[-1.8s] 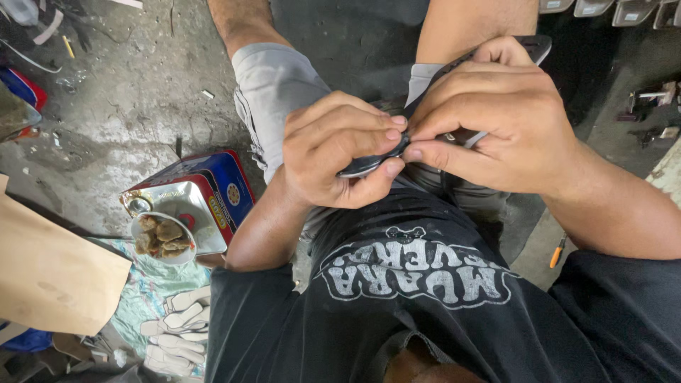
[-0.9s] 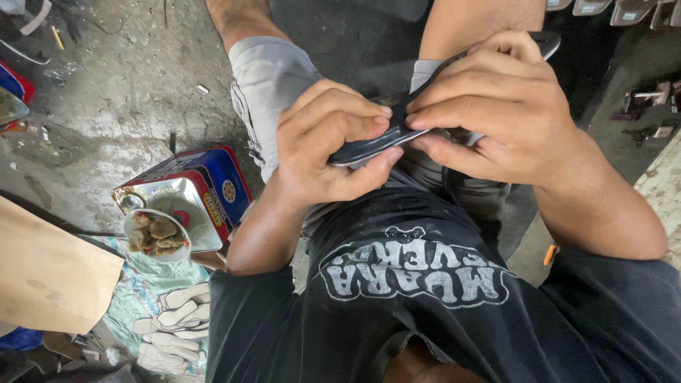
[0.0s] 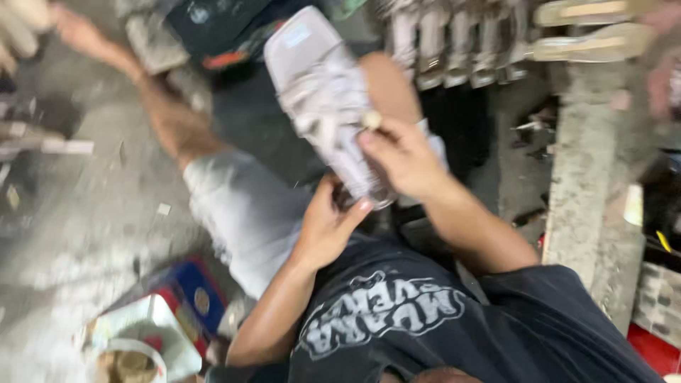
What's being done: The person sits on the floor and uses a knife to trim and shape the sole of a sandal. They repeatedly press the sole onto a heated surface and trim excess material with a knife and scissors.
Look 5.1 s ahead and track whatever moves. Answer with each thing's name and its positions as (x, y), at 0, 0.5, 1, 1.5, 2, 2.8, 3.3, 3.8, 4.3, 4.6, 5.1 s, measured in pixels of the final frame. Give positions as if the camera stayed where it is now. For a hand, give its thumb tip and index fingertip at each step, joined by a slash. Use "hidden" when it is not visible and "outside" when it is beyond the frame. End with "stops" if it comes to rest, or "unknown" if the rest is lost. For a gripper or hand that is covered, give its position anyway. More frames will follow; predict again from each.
pale pink strappy sandal with black sole: (330, 112) (332, 181) (314, 182) outside (272, 138) (308, 201) (331, 206) (327, 220) (329, 219) stops
black-handled hammer: hidden (411, 225) (411, 225) (411, 225) (411, 225) (394, 220) (426, 202) (395, 231) (391, 228) (393, 216) (395, 216)
left hand: (363, 209)/(354, 181) (303, 164)/(310, 149) (265, 164)/(273, 140) (234, 136)/(249, 110) (238, 129)/(208, 97) (301, 194)/(270, 135) (326, 214)/(308, 149) (342, 247)/(312, 176) (338, 240)/(318, 186) (343, 237)/(321, 184) (341, 224)/(322, 178)
right hand: (361, 140)/(349, 134) (366, 177)/(368, 165) (372, 163)/(377, 172) outside (341, 188)/(328, 154) (389, 227)/(363, 217) (391, 219)/(384, 199) (364, 247)/(359, 236) (361, 242)/(357, 233) (364, 239)/(359, 230) (358, 225)/(353, 216)

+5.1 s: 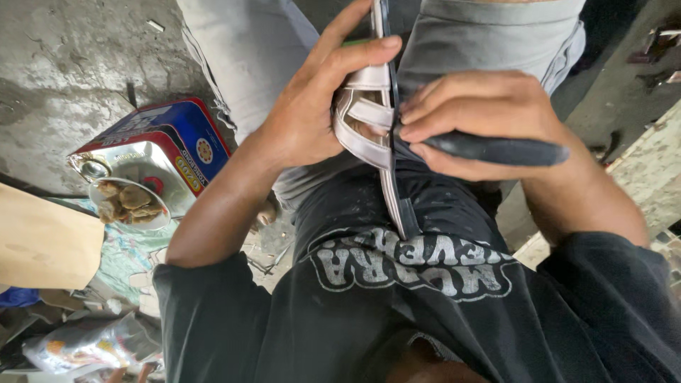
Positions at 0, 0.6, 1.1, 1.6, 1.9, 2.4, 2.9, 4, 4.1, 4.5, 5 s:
pale pink strappy sandal with black sole: (379, 119) (382, 127) (386, 127) (392, 112) (392, 109) (404, 132) (401, 104) (406, 151) (409, 150) stops
black-handled hammer: (481, 148) (486, 151) (513, 165) (529, 157) (529, 170) (573, 178) (616, 179) (526, 197) (529, 183) (533, 162) (551, 170)
left hand: (390, 132)/(386, 54) (396, 151)/(383, 22) (402, 138)/(397, 27) (413, 138)/(419, 47) (410, 133)/(420, 54) (425, 136)/(433, 99) (415, 147)/(432, 13) (408, 166)/(426, 129) (408, 164)/(428, 131) (415, 149)/(432, 122) (430, 154)/(437, 103)
right hand: (419, 149)/(417, 134) (427, 154)/(429, 135) (444, 150)/(448, 128) (444, 149)/(446, 130) (445, 145)/(452, 130) (469, 153)/(476, 131) (456, 165)/(457, 148) (446, 186)/(443, 177) (445, 186)/(442, 175) (449, 162)/(443, 149) (458, 167)/(459, 133)

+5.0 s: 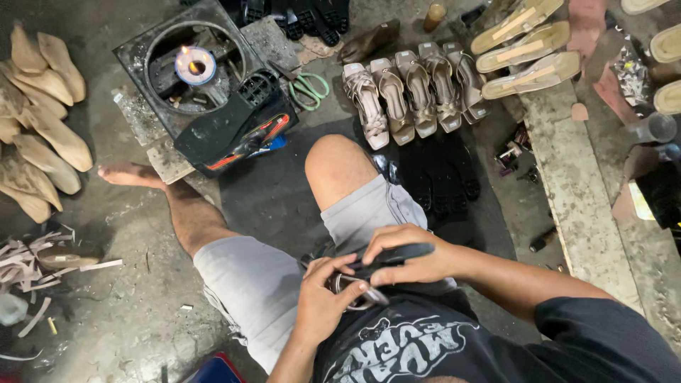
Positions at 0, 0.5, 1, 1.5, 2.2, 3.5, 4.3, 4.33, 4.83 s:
pale pink strappy sandal with black sole: (356, 287) (309, 240) (290, 279) (278, 273) (270, 271) (286, 262) (296, 257) (298, 259) (303, 262)
black-handled hammer: (396, 255) (392, 286) (403, 286) (397, 287) (388, 279) (388, 271) (395, 259) (397, 259) (400, 265)
left hand: (367, 286)/(355, 256) (340, 255)/(296, 209) (356, 312)/(322, 259) (359, 326)/(320, 275) (347, 319)/(326, 281) (347, 303)/(322, 265) (345, 300)/(315, 253) (346, 296)/(314, 251) (327, 280)/(315, 245)
right hand: (379, 283)/(370, 265) (358, 286)/(359, 259) (384, 307)/(379, 299) (376, 314)/(369, 306) (370, 308)/(362, 299) (370, 306)/(363, 297) (374, 293)/(363, 287) (375, 290)/(364, 285) (406, 273)/(382, 248)

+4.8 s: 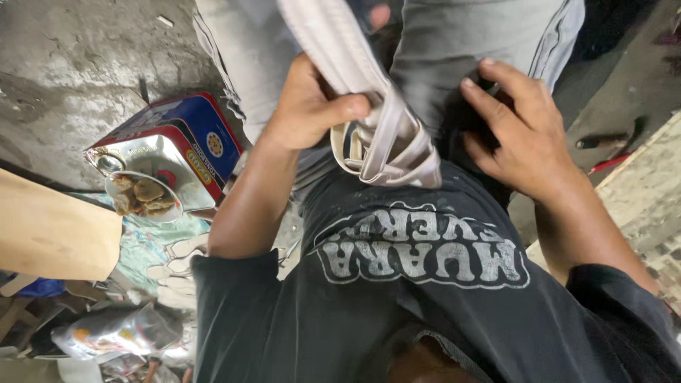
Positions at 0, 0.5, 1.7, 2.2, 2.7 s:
pale pink strappy sandal with black sole: (362, 90) (360, 39) hidden outside outside
black-handled hammer: (473, 122) hidden (559, 86) (559, 86) (496, 152)
left hand: (366, 109)/(361, 32) (341, 55)/(344, 30) outside outside outside
right hand: (472, 134)/(467, 86) (395, 186)/(407, 109) unknown

